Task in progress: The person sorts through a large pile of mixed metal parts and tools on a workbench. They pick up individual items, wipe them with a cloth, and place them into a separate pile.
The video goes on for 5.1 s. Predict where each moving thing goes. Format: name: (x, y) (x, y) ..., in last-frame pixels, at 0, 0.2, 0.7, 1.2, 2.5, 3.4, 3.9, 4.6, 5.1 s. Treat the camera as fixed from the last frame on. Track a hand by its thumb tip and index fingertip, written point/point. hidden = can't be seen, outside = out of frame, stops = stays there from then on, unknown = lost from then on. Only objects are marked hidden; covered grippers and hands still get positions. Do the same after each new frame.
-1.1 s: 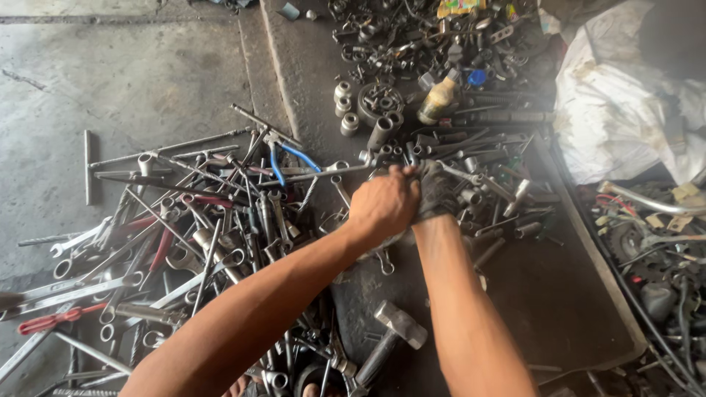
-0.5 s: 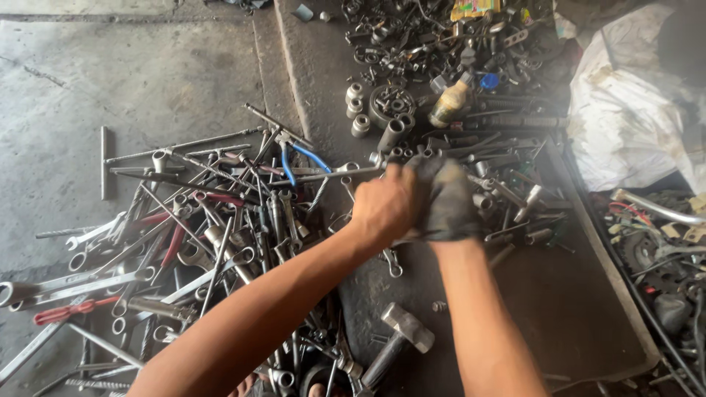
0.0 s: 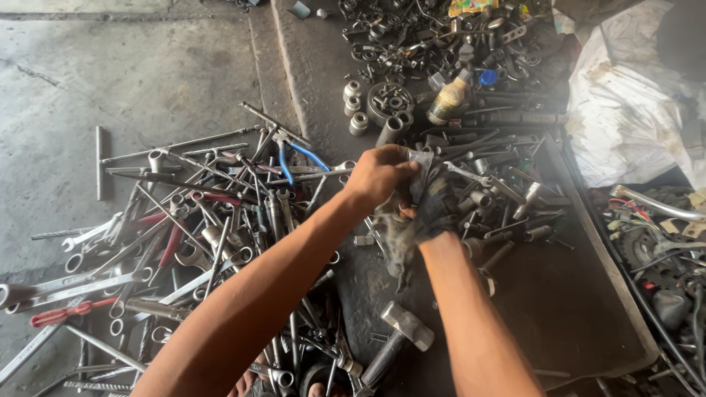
dirty patterned cloth: (417, 218) (413, 219) (408, 230) (468, 213) (430, 203) (414, 216) (397, 237) (410, 226) (399, 228)
T-handle socket wrench: hidden hidden hidden hidden hidden (413, 127) (381, 110) (389, 85) (377, 94)
left hand: (416, 163)/(414, 159) (415, 167)/(408, 161) (374, 182)/(372, 191) (299, 179)/(295, 175) (442, 124)/(420, 115) (399, 79)/(402, 109) (347, 24)/(356, 51) (400, 118)/(396, 120) (404, 125)/(410, 124)
right hand: (426, 158)/(406, 163) (423, 162)/(403, 166) (424, 192)/(424, 198) (507, 167)/(503, 170) (419, 150)/(419, 138) (414, 174)/(417, 176) (377, 223)/(384, 206) (382, 218)/(401, 202) (375, 221)/(390, 209)

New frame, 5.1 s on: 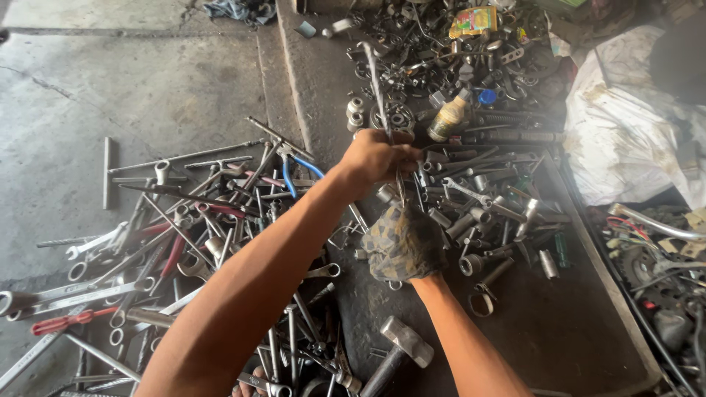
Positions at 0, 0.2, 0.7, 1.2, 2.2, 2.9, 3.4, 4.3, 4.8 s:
dirty patterned cloth: (403, 243) (395, 247) (418, 236) (493, 182) (465, 199) (418, 228) (440, 224) (422, 261) (478, 268)
T-handle socket wrench: (383, 114) (379, 110) (314, 127) (364, 126) (398, 163) (392, 164) (365, 150) (406, 194) (431, 211)
left hand: (408, 142)/(414, 142) (402, 148)/(393, 154) (311, 115)/(329, 129) (357, 137)/(353, 150) (388, 163)/(360, 180) (388, 142)/(334, 123) (375, 161)/(361, 122) (398, 168)/(389, 155) (360, 173)/(352, 171)
right hand: (379, 235)/(394, 223) (370, 227)/(381, 223) (406, 206)/(408, 210) (508, 150)/(499, 159) (477, 170)/(472, 175) (433, 201)/(434, 199) (470, 185)/(453, 183) (483, 228)/(473, 225) (554, 225)/(543, 218)

